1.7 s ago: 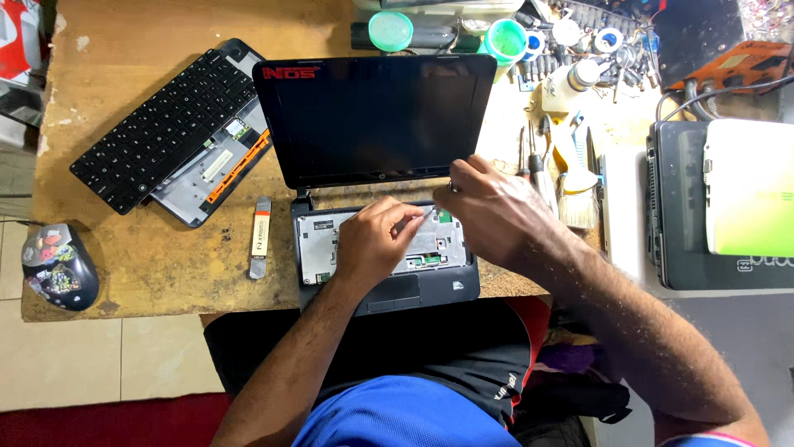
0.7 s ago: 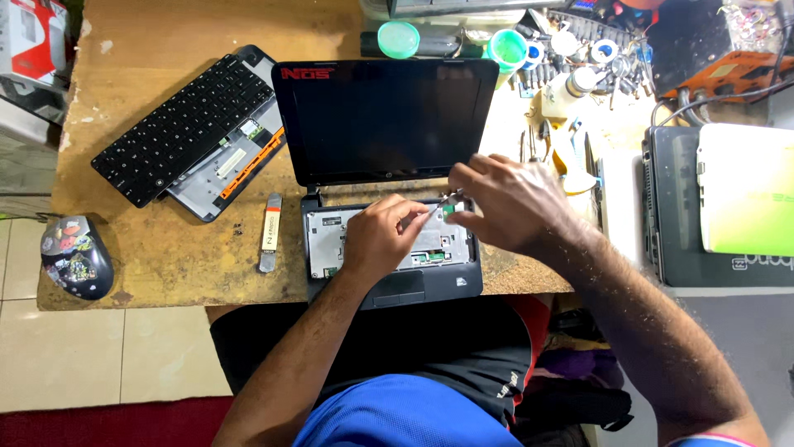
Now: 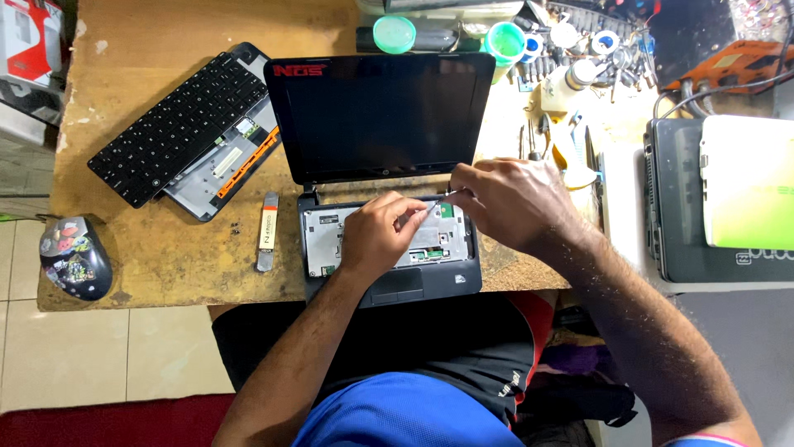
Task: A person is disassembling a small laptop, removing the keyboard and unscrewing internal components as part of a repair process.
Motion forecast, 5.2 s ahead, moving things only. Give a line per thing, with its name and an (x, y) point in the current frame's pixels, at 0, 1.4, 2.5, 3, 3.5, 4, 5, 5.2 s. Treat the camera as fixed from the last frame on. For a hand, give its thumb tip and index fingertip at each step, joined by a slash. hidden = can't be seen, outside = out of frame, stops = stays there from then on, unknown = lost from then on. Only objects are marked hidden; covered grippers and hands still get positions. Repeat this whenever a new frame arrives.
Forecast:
gray precision screwdriver: (453, 195) (471, 206) (460, 202) (457, 205) (462, 202) (457, 204) (482, 218) (499, 225)
left hand: (424, 216)/(423, 208) (416, 205)/(422, 199) (384, 205)/(387, 201) (205, 233)/(214, 234) (234, 224)/(235, 211) (424, 221)/(429, 214) (434, 235)/(436, 229) (433, 233)/(434, 230)
right hand: (461, 204)/(457, 189) (470, 210)/(469, 205) (449, 217)/(451, 199) (454, 209)/(455, 194) (467, 218)/(459, 196) (462, 214)/(454, 199) (481, 223)/(478, 217) (503, 220)/(504, 224)

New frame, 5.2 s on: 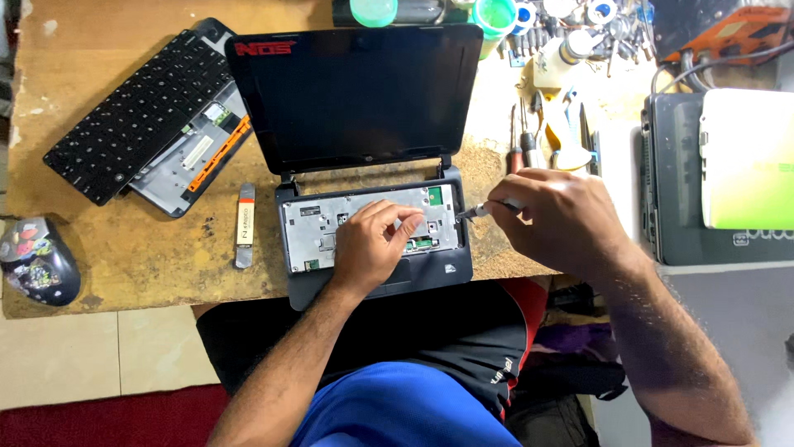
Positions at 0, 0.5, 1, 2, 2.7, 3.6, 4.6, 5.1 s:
gray precision screwdriver: (488, 209) (491, 215) (482, 218) (495, 214) (481, 213) (488, 221) (488, 249) (487, 250)
left hand: (418, 219)/(420, 215) (421, 215)/(416, 225) (412, 214)/(408, 226) (218, 234)/(207, 228) (429, 232)/(431, 225) (446, 230)/(447, 218) (442, 223)/(445, 221) (441, 222)/(444, 219)
right hand: (492, 203)/(493, 207) (495, 210)/(498, 214) (491, 223)/(501, 224) (491, 243)/(492, 196) (492, 217)/(469, 195) (500, 230)/(495, 218) (490, 247)/(498, 251) (490, 257)/(497, 256)

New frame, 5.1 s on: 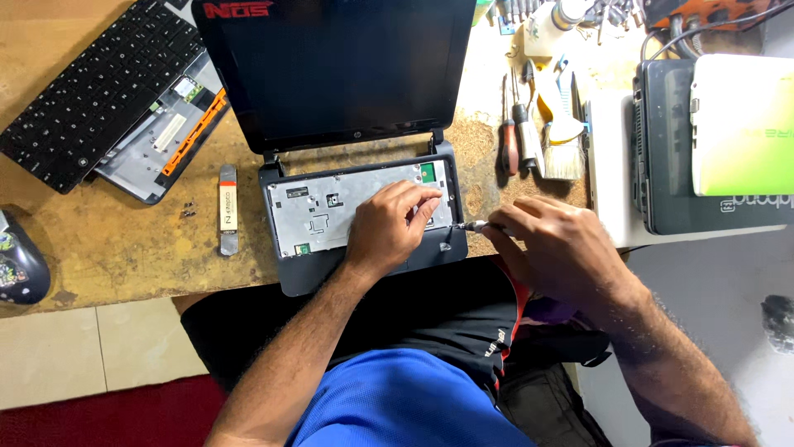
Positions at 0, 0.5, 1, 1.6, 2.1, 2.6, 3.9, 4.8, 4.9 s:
gray precision screwdriver: (485, 226) (481, 225) (479, 231) (490, 216) (480, 222) (482, 224) (473, 191) (490, 83) (481, 82)
left hand: (436, 199)/(439, 197) (436, 199)/(439, 197) (406, 199)/(413, 194) (176, 220)/(176, 219) (213, 209)/(218, 190) (444, 215)/(442, 210) (170, 207)/(161, 210) (176, 203)/(169, 194) (174, 202)/(167, 193)
right hand: (488, 233)/(495, 232) (491, 230)/(496, 233) (495, 221)/(459, 227) (479, 232)/(487, 203) (494, 223)/(484, 211) (497, 227)/(489, 219) (472, 197)/(477, 173) (481, 121)/(476, 108) (478, 115)/(478, 105)

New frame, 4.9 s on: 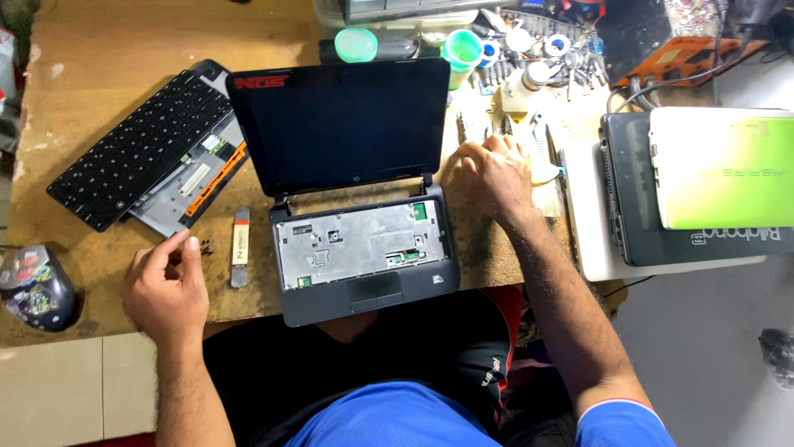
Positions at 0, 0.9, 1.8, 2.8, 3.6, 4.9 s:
gray precision screwdriver: (463, 134) (467, 157) stops
blue-handled paintbrush: (543, 166) (546, 167) (560, 142) (388, 248) (459, 208) (293, 253)
left hand: (189, 240)/(184, 232) (234, 246)/(237, 238) (284, 243)/(288, 237) (291, 247)/(288, 238) (288, 249)/(284, 235) (240, 256)/(247, 226)
right hand: (461, 162)/(461, 154) (527, 165)/(541, 152) (548, 135)/(567, 138) (412, 228)/(416, 224) (460, 194)/(470, 195) (308, 250)/(308, 252)

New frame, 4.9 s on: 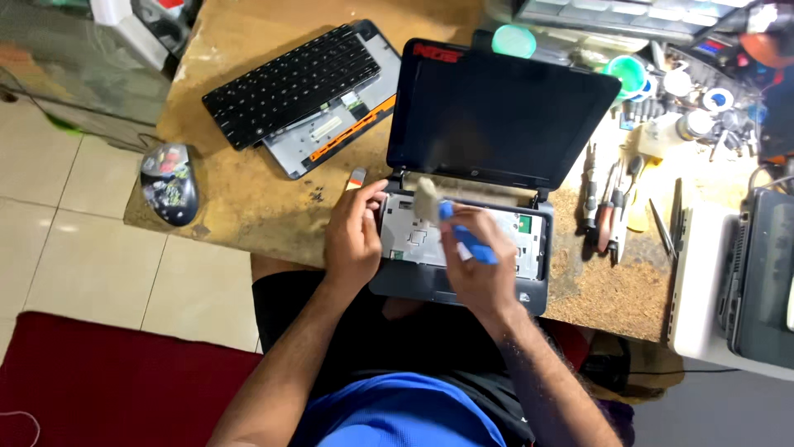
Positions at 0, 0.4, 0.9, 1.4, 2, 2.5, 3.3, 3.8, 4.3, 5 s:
small black laptop with red NOS sticker: (478, 178) (478, 178) (478, 178) (478, 178) (478, 178) (478, 178) (478, 178) (478, 178) (474, 178) (465, 219)
blue-handled paintbrush: (453, 221) (472, 209) (466, 260) (453, 259) (462, 247) (597, 231) (648, 209) (648, 213) (656, 213) (643, 235)
left hand: (363, 210)/(382, 184) (380, 213)/(394, 184) (382, 213)/(400, 188) (379, 203)/(398, 185) (371, 203)/(391, 185) (397, 207)/(406, 189) (403, 205)/(412, 189) (415, 261)/(415, 246) (418, 300)/(408, 265) (386, 308)/(378, 291)
right hand: (444, 224)/(443, 227) (459, 218)/(455, 217) (478, 251)/(470, 255) (440, 261)/(443, 258) (450, 255)/(445, 250) (580, 241)/(568, 233) (602, 228)/(621, 205) (606, 234)/(638, 211) (626, 225)/(654, 205) (558, 199)/(564, 191)

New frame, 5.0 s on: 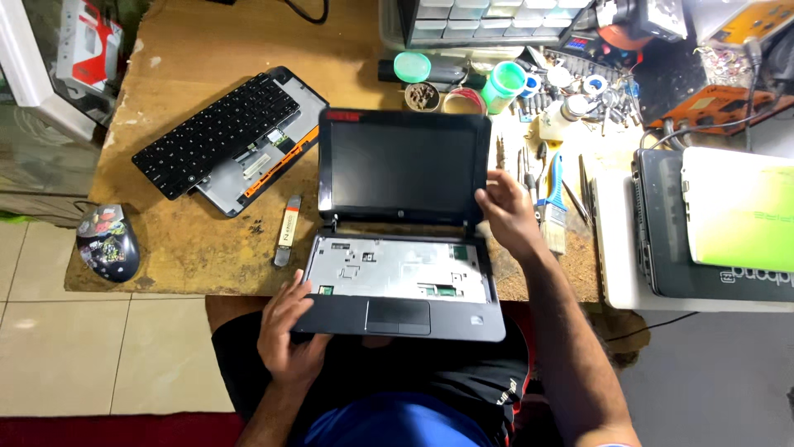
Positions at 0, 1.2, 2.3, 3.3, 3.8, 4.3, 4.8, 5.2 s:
small black laptop with red NOS sticker: (404, 223) (401, 235) (391, 238) (395, 238) (397, 238) stops
blue-handled paintbrush: (553, 205) (579, 195) (559, 213) stops
left hand: (334, 316)/(325, 301) (306, 323)/(322, 280) (301, 313)/(312, 285) (304, 308)/(293, 283) (303, 316)/(306, 273) (298, 305)/(315, 269) (299, 306)/(304, 266) (301, 306)/(293, 273)
right hand: (478, 188)/(482, 181) (559, 204)/(581, 194) (322, 318)/(317, 303) (326, 325)/(311, 308) (320, 330)/(304, 307) (315, 325)/(300, 297) (310, 321)/(295, 287) (300, 329)/(309, 309)

